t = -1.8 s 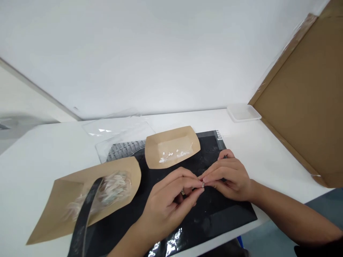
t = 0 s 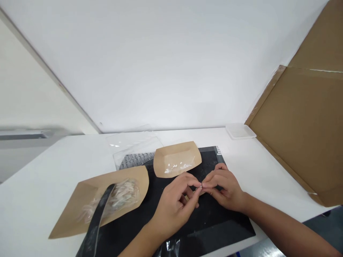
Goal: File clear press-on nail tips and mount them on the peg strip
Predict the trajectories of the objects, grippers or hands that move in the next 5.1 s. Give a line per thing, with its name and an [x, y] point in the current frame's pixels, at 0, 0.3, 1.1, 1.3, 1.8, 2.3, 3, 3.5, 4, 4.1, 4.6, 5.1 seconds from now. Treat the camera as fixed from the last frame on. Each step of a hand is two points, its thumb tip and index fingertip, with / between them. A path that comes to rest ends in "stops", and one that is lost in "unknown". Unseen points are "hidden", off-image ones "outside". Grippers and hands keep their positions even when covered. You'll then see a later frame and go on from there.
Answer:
left hand: [199, 190]/[202, 189] [202, 192]/[202, 191] [201, 191]/[204, 191] [199, 190]/[203, 189] [199, 188]/[203, 189] [199, 191]/[199, 191] [200, 191]/[194, 192] [200, 187]/[195, 189] [200, 189]/[197, 188] [200, 190]/[198, 189] [201, 192]/[202, 188] [203, 188]/[202, 189]
right hand: [203, 189]/[205, 190] [204, 188]/[207, 191] [207, 185]/[205, 184] [208, 184]/[205, 184] [210, 183]/[205, 187] [208, 184]/[204, 188] [206, 185]/[202, 188] [206, 183]/[204, 186] [204, 183]/[202, 185] [203, 183]/[202, 185] [204, 184]/[202, 185] [204, 186]/[203, 187]

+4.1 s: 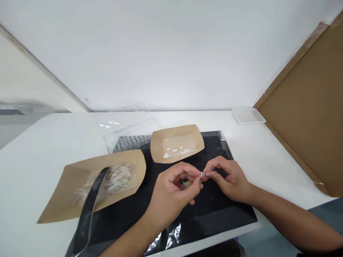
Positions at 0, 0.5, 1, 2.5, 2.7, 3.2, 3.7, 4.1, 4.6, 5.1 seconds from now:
clear press-on nail tip: [202, 174] [204, 174] [205, 175] [209, 158] [208, 161] [209, 165] [206, 174] stops
left hand: [203, 180]/[200, 178] [204, 182]/[205, 177] [206, 179]/[205, 179] [170, 153]/[171, 153] [172, 154]/[172, 155] [202, 187]/[199, 173] [198, 183]/[198, 178] stops
right hand: [206, 172]/[204, 173] [207, 173]/[205, 174] [208, 176]/[206, 176] [211, 163]/[210, 163] [209, 164]/[212, 165] [209, 168]/[210, 167] [208, 176]/[208, 176] stops

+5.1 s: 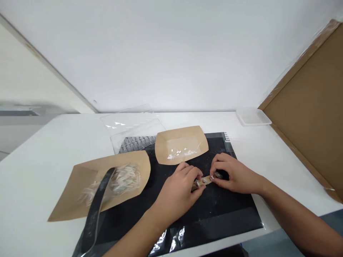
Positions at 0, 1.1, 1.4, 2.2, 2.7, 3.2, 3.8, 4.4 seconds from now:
left hand: [200, 185]/[200, 182] [200, 186]/[200, 182] [202, 188]/[200, 182] [162, 155]/[167, 148] [155, 164]/[164, 155] [164, 167]/[168, 159] [163, 162]/[164, 159] [161, 162]/[161, 161]
right hand: [215, 179]/[212, 178] [215, 180]/[212, 179] [216, 184]/[210, 176] [223, 174]/[214, 145] [186, 145]/[175, 144] [170, 154]/[171, 153] [172, 145]/[175, 146] [175, 156]/[178, 150]

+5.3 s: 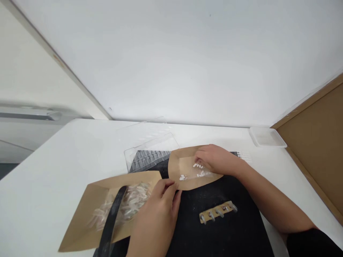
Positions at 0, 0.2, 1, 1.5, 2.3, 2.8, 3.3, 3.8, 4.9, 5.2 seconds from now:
left hand: [178, 190]/[178, 186] [178, 190]/[178, 185] [186, 188]/[183, 182] [195, 183]/[194, 176] [188, 180]/[189, 179] [185, 176]/[185, 177] [193, 183]/[192, 184] [200, 195]/[199, 195] [195, 193]/[192, 200] [196, 193]/[192, 201]
right hand: [201, 161]/[197, 165] [206, 161]/[202, 167] [204, 161]/[201, 156] [194, 180]/[194, 166] [202, 166]/[196, 165] [213, 166]/[211, 153] [210, 171]/[207, 147] [209, 160]/[206, 146] [203, 160]/[203, 143] [210, 172]/[209, 169]

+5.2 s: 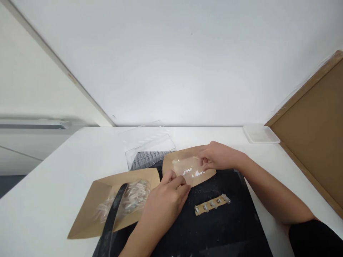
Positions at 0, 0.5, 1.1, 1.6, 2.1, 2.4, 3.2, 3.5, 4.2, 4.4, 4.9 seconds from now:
left hand: [189, 187]/[186, 195] [188, 186]/[187, 192] [189, 187]/[187, 193] [189, 187]/[187, 193] [188, 187]/[186, 193] [188, 187]/[186, 193] [188, 187]/[185, 193] [188, 187]/[186, 192] [177, 189]/[178, 180] [169, 187]/[172, 188] [172, 188]/[170, 198]
right hand: [204, 168]/[203, 165] [204, 169]/[203, 172] [202, 170]/[198, 176] [201, 166]/[200, 170] [201, 174]/[194, 176] [199, 171]/[196, 175] [199, 162]/[201, 165] [200, 160]/[196, 165] [192, 164]/[182, 165] [187, 171]/[175, 166] [184, 176]/[176, 179]

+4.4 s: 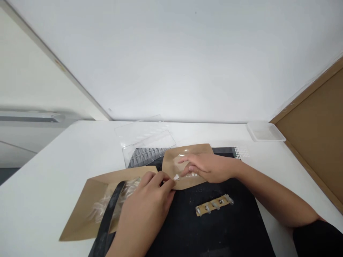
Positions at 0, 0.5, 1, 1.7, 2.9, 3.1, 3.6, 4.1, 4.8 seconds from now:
left hand: [169, 186]/[173, 187] [173, 188]/[170, 198] [170, 188]/[169, 201] [171, 188]/[168, 200] [178, 189]/[176, 197] [182, 184]/[181, 187] [173, 181]/[184, 155] [198, 184]/[186, 154] [175, 182]/[172, 150]
right hand: [188, 170]/[175, 164] [185, 176]/[177, 178] [185, 178]/[177, 180] [185, 178]/[177, 181] [200, 159]/[200, 164] [209, 157]/[195, 161] [195, 162]/[183, 160] [202, 139]/[178, 155] [195, 167]/[171, 145]

